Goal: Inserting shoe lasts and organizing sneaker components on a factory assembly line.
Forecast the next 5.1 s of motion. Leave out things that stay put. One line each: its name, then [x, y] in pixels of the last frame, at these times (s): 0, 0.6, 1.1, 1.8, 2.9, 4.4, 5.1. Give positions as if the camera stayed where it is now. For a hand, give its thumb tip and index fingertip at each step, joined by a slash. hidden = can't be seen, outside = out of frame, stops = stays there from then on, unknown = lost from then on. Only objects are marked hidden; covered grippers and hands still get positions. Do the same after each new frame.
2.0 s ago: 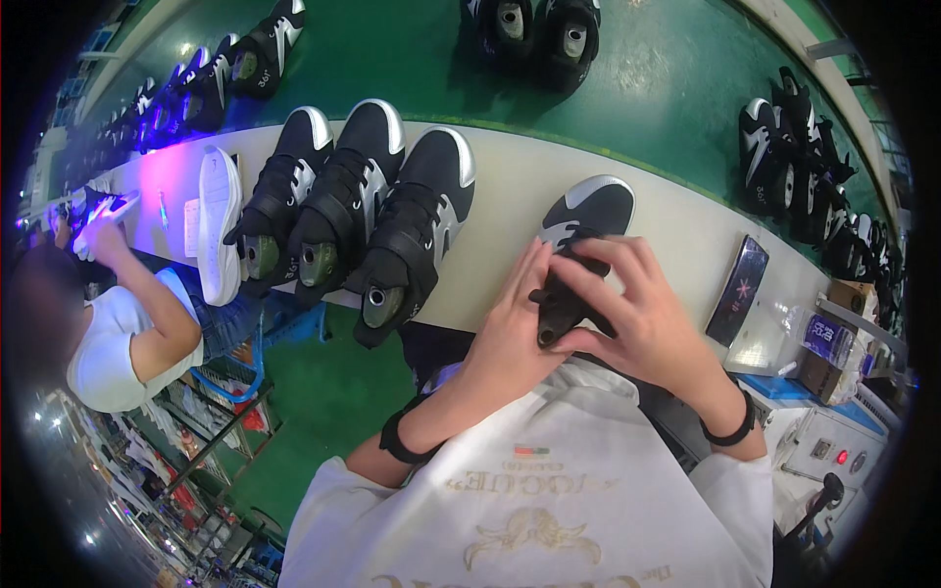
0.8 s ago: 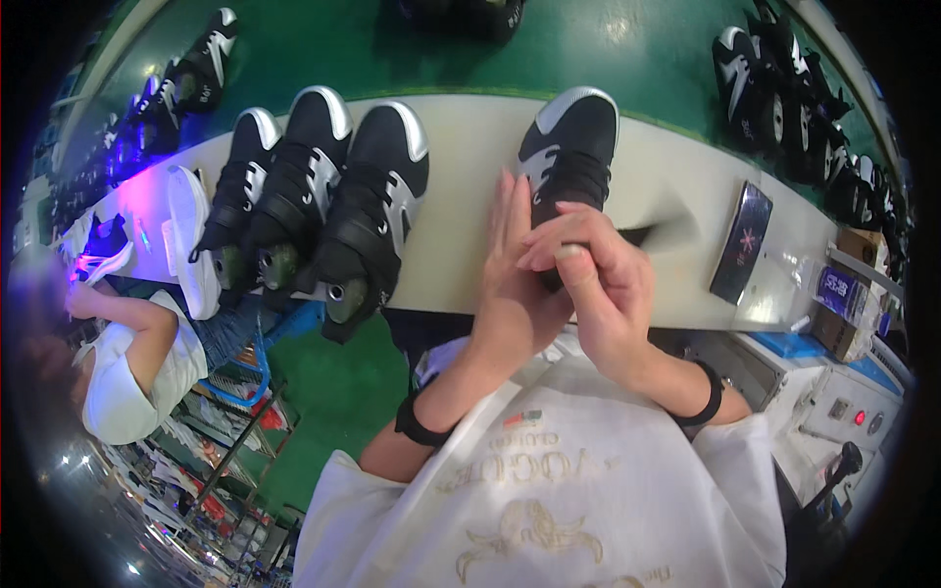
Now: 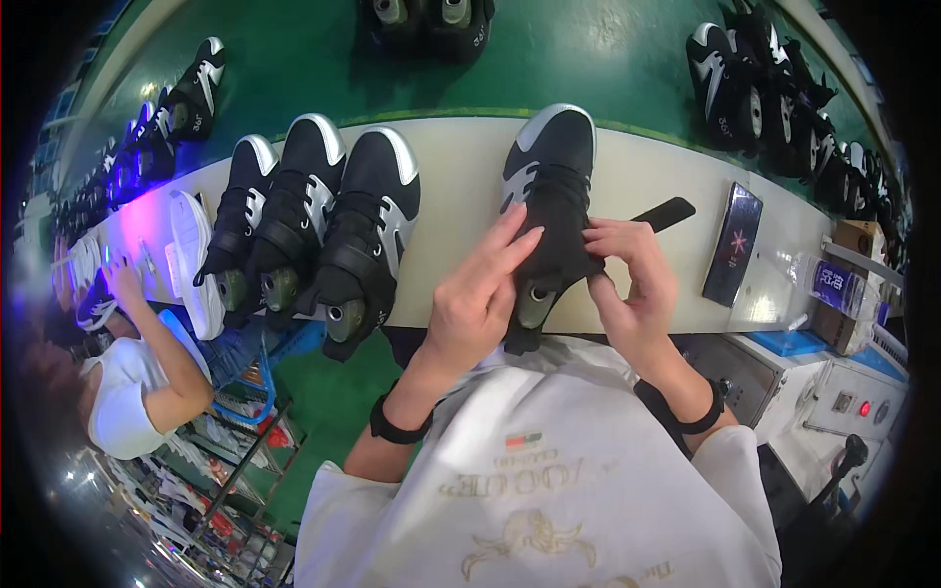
black and silver strapped sneaker: [548, 218] [547, 209] [559, 232] [575, 295] outside stops
black and silver strapped sneaker: [365, 235] [365, 235] [365, 235] [385, 232] [530, 39] stops
black and silver strapped sneaker: [723, 88] [723, 88] [723, 88] [723, 88] [703, 68] [562, 181] [547, 257]
left hand: [498, 269]/[532, 229] [494, 265]/[526, 229] [517, 313]/[529, 274] [554, 346]/[552, 331] [573, 236]/[585, 180] [572, 251]/[522, 172] [509, 229]/[508, 214]
right hand: [594, 273]/[588, 252] [589, 268]/[586, 253] [638, 294]/[624, 277] [393, 253]/[394, 219] [706, 96]/[710, 105] [647, 210]/[611, 193] [583, 274]/[561, 227]

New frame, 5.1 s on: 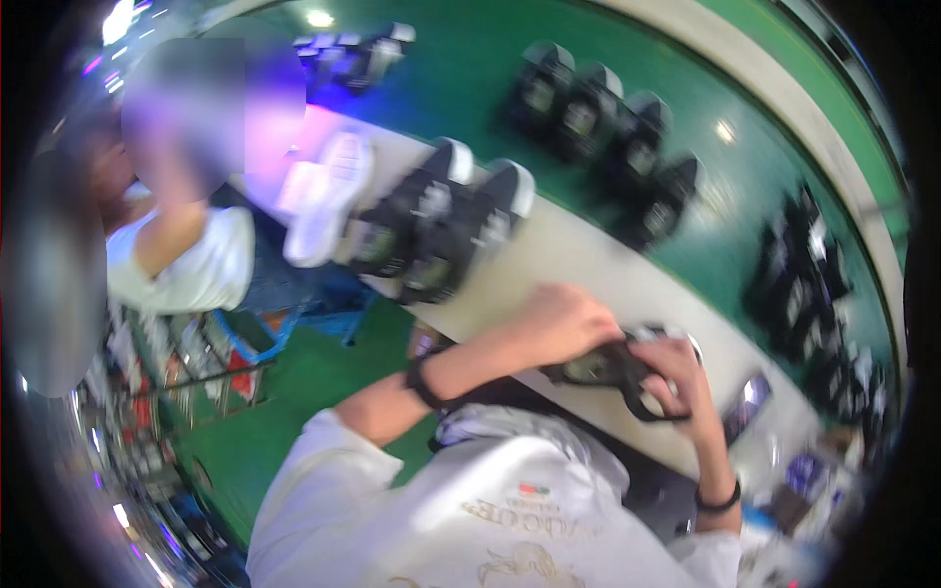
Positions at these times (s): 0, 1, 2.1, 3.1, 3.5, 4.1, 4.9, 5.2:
black and silver strapped sneaker: [625, 365] [637, 328] [663, 324] [677, 195] stops
black and silver strapped sneaker: [782, 291] [782, 291] [782, 291] [709, 305] [626, 336] [627, 340] [633, 339] [617, 344]
left hand: [607, 335]/[610, 325] [602, 377]/[620, 352] [628, 409]/[644, 395] [577, 385]/[585, 354] [589, 390]/[596, 318] [586, 390]/[602, 324] [599, 354]/[607, 321] [589, 324]/[587, 313]
right hand: [640, 387]/[638, 350] [645, 432]/[635, 403] [658, 398]/[681, 366] [715, 335]/[729, 325] [601, 383]/[612, 375] [604, 380]/[618, 376] [625, 380]/[650, 336] [612, 374]/[629, 331]

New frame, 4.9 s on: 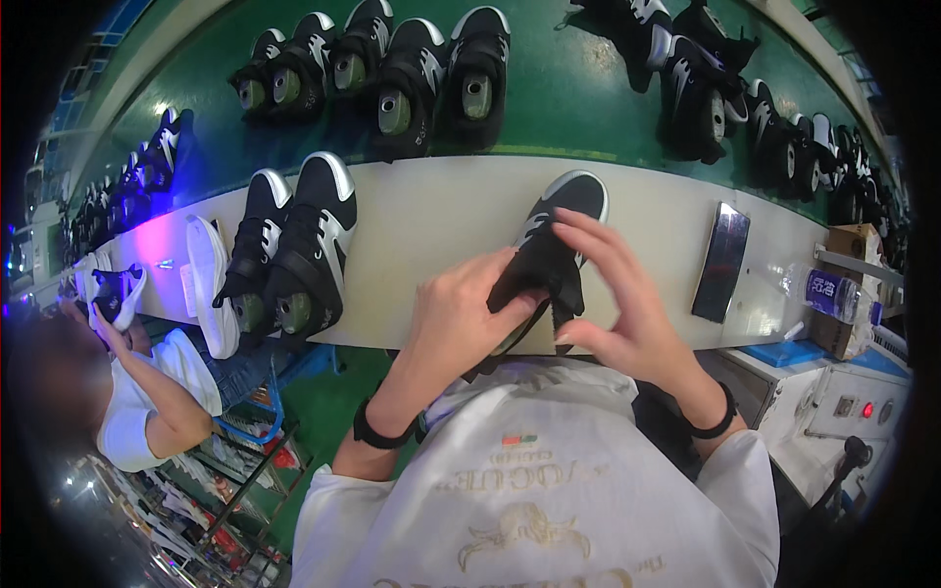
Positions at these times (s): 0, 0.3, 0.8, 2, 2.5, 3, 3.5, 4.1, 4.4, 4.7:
black and silver strapped sneaker: [547, 262] [535, 272] [558, 256] [530, 268] [469, 260] [475, 255] [496, 256] [463, 254] [471, 253] [480, 246]
left hand: [523, 291]/[514, 250] [500, 260]/[496, 245] [538, 308]/[532, 235] [524, 323]/[515, 286] [467, 363]/[488, 344] [470, 291]/[457, 260] [465, 290]/[472, 261] [454, 257]/[438, 228] [453, 240]/[443, 219] [453, 232]/[446, 221]
right hand: [557, 317]/[562, 251] [544, 310]/[535, 256] [556, 292]/[536, 288] [541, 313]/[509, 257] [504, 296]/[455, 248] [524, 264]/[498, 231] [541, 315]/[506, 283] [475, 224]/[459, 215] [452, 250]/[462, 241] [498, 312]/[483, 283]

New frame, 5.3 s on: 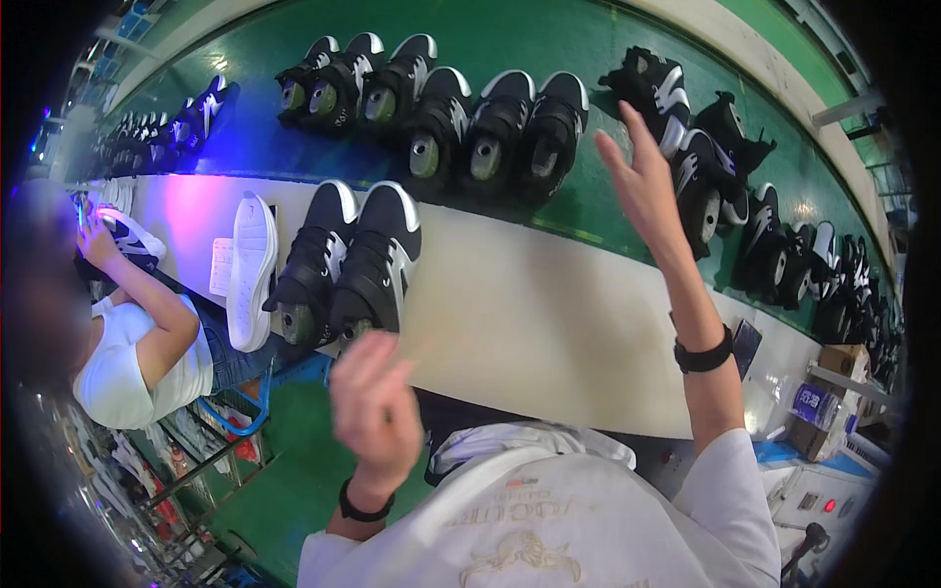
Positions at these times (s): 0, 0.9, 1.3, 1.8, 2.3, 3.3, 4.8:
black and silver strapped sneaker: [650, 94] [672, 201] [605, 371] [631, 374] [612, 383] [615, 383] [627, 182]
black and silver strapped sneaker: [700, 194] [700, 194] [700, 194] [700, 194] [700, 194] [700, 194] [660, 169]
black and silver strapped sneaker: [373, 268] [395, 301] [412, 309] stops
left hand: [400, 373]/[401, 351] [473, 404]/[446, 367] [566, 424]/[558, 368] [576, 411]/[581, 337] [573, 371]/[589, 342] [600, 412]/[605, 370] [618, 336]/[615, 289]
right hand: [597, 135]/[623, 105] [732, 217]/[718, 185] [622, 356]/[609, 330] [664, 436]/[660, 430] [631, 378]/[618, 348] [582, 399]/[596, 360] [628, 174]/[653, 175]

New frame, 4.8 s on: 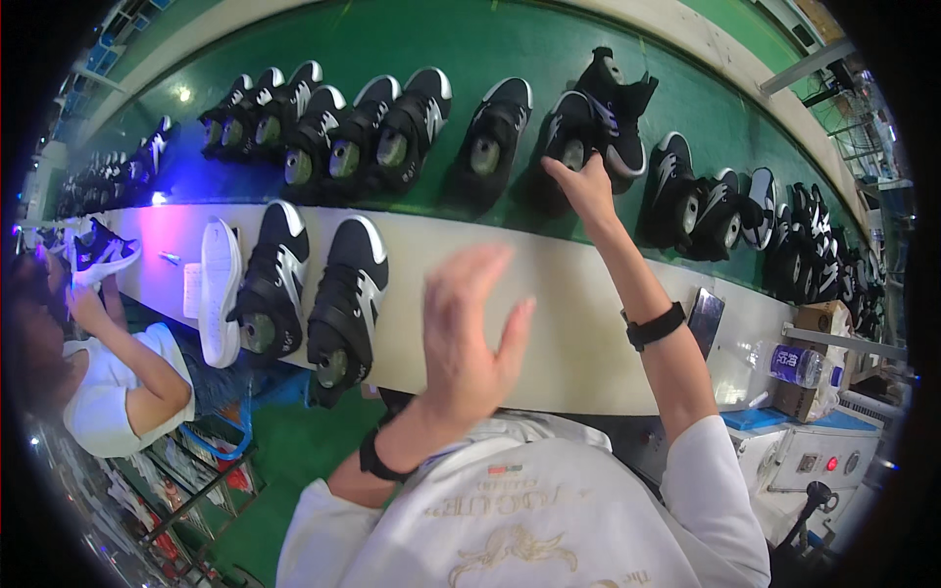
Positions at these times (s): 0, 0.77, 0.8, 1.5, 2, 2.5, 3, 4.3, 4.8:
black and silver strapped sneaker: [566, 147] [525, 325] [524, 325] [532, 323] [545, 338] [545, 346] [560, 299] [544, 357] [554, 350]
left hand: [519, 301]/[497, 253] [525, 406]/[495, 315] [525, 405]/[496, 314] [526, 405]/[504, 310] [529, 393]/[520, 322] [509, 344]/[502, 325] [544, 360]/[526, 281] [529, 447]/[542, 418] [540, 433]/[541, 414]
right hand: [542, 159]/[574, 158] [532, 373]/[544, 356] [530, 373]/[542, 355] [532, 377]/[544, 378] [582, 395]/[590, 334] [553, 378]/[548, 344] [571, 416]/[591, 377] [585, 389]/[548, 345] [570, 378]/[539, 341]

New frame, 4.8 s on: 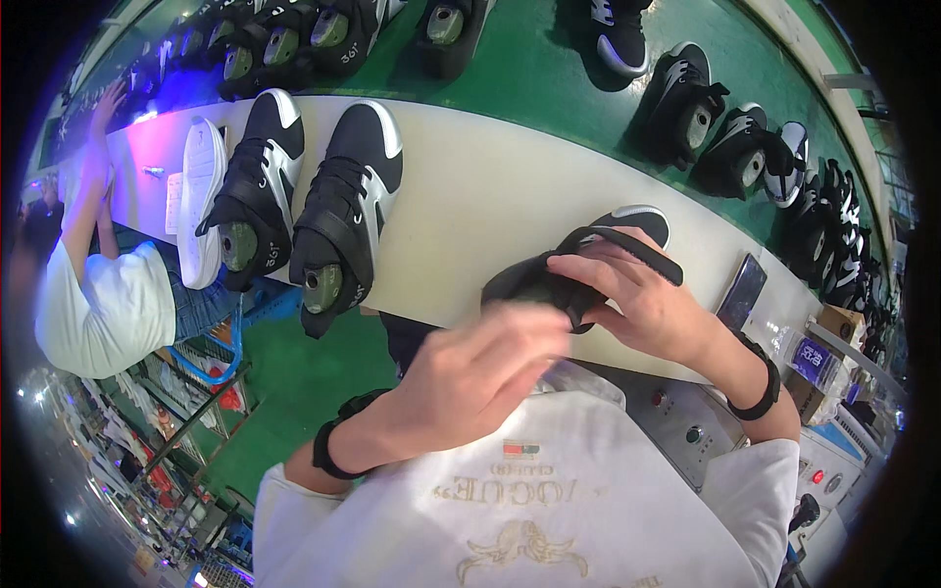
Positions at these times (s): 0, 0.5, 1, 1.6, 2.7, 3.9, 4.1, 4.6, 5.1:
black and silver strapped sneaker: [570, 276] [576, 259] [564, 257] [533, 248] [463, 7] stops
black and silver strapped sneaker: [619, 32] [619, 32] [619, 32] [619, 32] outside [580, 316] [607, 313] [590, 323] [596, 324]
left hand: [542, 378]/[546, 356] [546, 265]/[544, 239] [521, 219]/[510, 207] [496, 321]/[475, 281] [477, 291]/[484, 274] [614, 432]/[638, 428] [574, 349]/[596, 310] [572, 265]/[557, 257] [545, 407]/[558, 397]
right hand: [584, 315]/[554, 263] [575, 218]/[568, 200] [537, 306]/[546, 292] [532, 366]/[530, 317] [559, 10]/[572, 14] [635, 338]/[616, 285] [637, 329]/[618, 283] [637, 342]/[616, 303] [616, 356]/[600, 303]

